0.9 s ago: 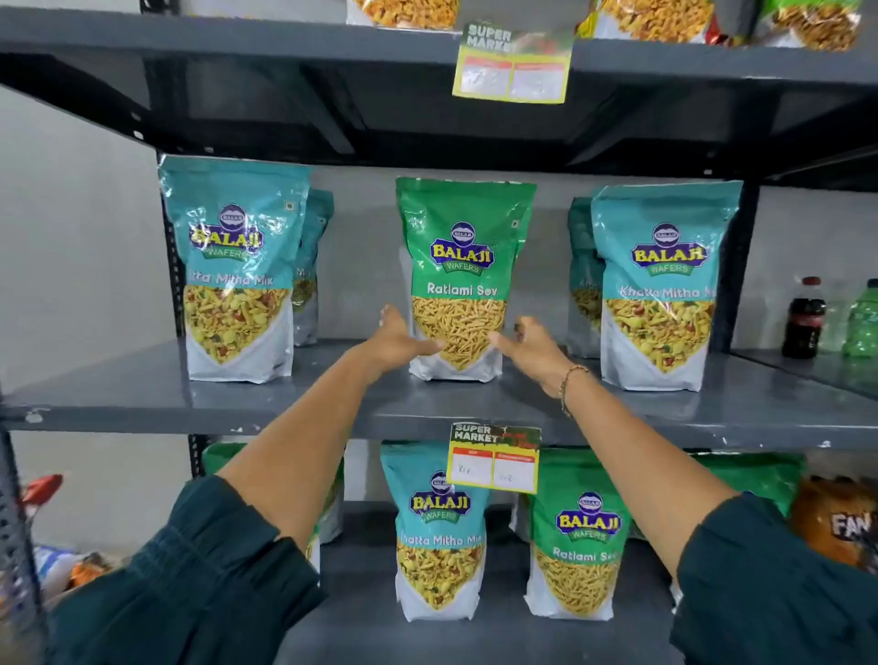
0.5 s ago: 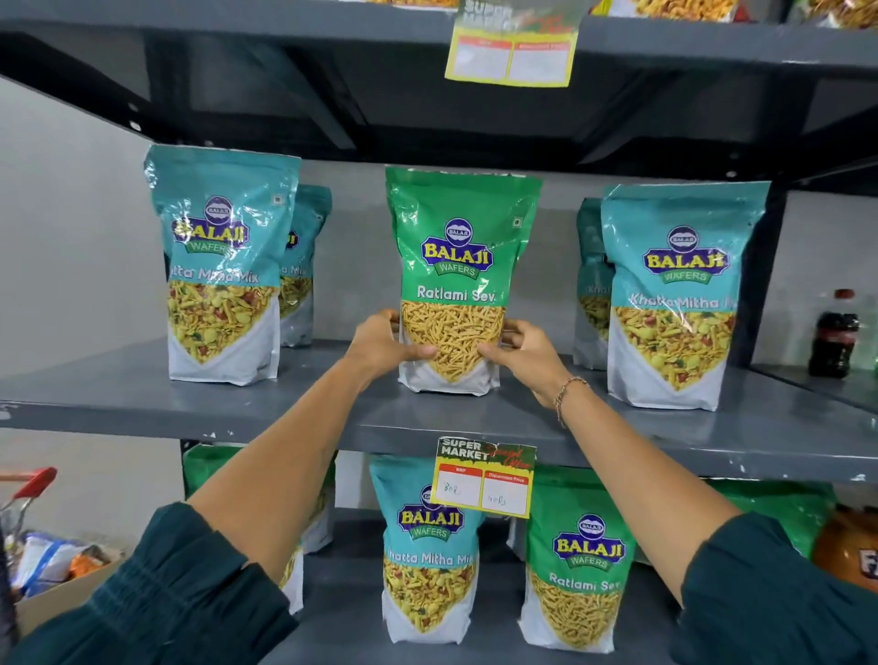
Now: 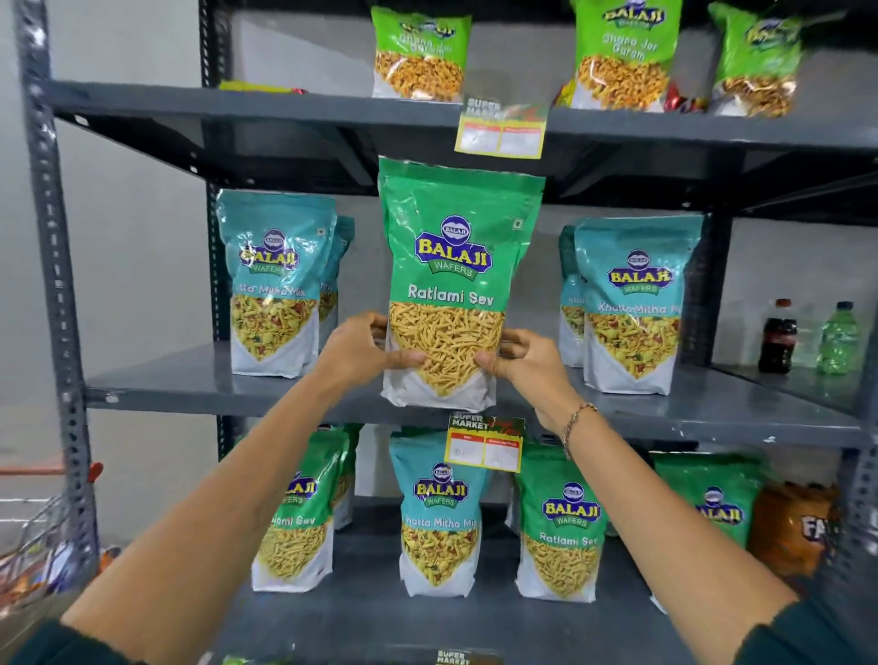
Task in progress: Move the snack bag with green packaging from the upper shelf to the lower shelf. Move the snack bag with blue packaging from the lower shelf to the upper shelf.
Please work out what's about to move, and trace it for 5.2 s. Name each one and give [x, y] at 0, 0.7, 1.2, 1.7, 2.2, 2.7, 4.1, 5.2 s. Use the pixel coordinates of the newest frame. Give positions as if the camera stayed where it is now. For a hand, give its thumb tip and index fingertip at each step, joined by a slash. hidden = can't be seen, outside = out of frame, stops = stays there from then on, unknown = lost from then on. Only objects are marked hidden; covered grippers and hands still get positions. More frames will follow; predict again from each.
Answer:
green Balaji Ratlami Sev snack bag: [451, 282] [406, 522] [362, 537] [345, 529] stops
blue Balaji Khatta Mitha Mix snack bag: [440, 514] [440, 514] [440, 514] [440, 514] [440, 514] [442, 502] [490, 440] [459, 290]
left hand: [431, 357]/[399, 331] [388, 609]/[351, 560] [348, 602]/[316, 563] [329, 593]/[305, 564] [430, 593]/[419, 564] [421, 565]/[401, 539] [446, 527]/[430, 477] [436, 349]/[424, 330]
right hand: [473, 357]/[488, 337] [435, 603]/[453, 555] [383, 597]/[399, 564] [365, 588]/[380, 561] [472, 565]/[473, 563] [451, 564]/[465, 544] [508, 531]/[524, 503] [471, 349]/[479, 337]

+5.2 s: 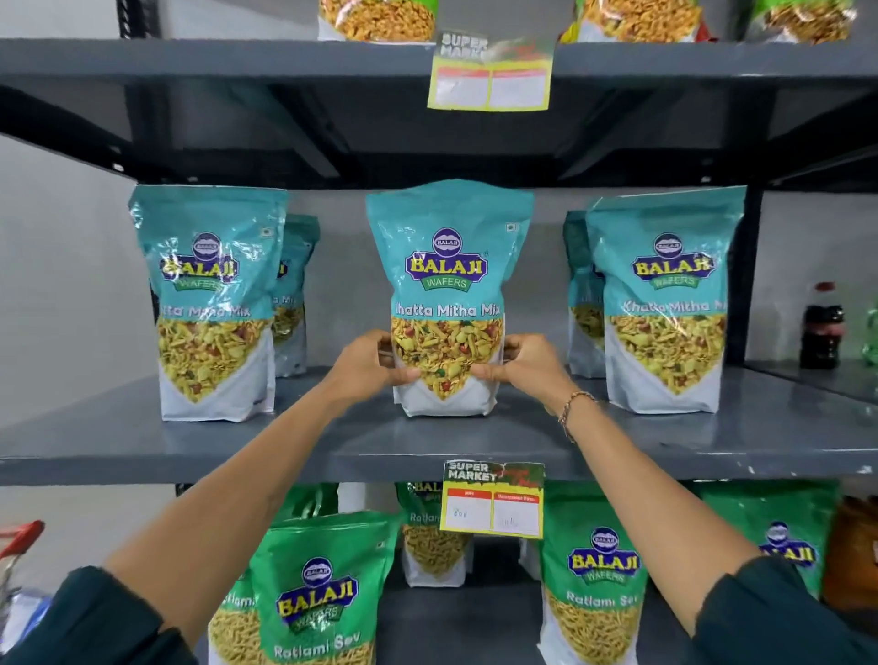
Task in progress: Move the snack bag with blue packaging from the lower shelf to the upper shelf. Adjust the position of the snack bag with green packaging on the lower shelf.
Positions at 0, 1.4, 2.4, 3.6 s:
green Balaji Ratlami Sev snack bag: [318, 614] [318, 614] [413, 572] [433, 566]
blue Balaji Khatta Mitha Mix snack bag: [447, 298] [421, 445] stops
left hand: [423, 374]/[407, 349] [296, 642]/[298, 637] outside/[366, 622] [404, 641]/[390, 613]
right hand: [467, 372]/[477, 355] outside [433, 661]/[445, 618] [455, 644]/[469, 603]

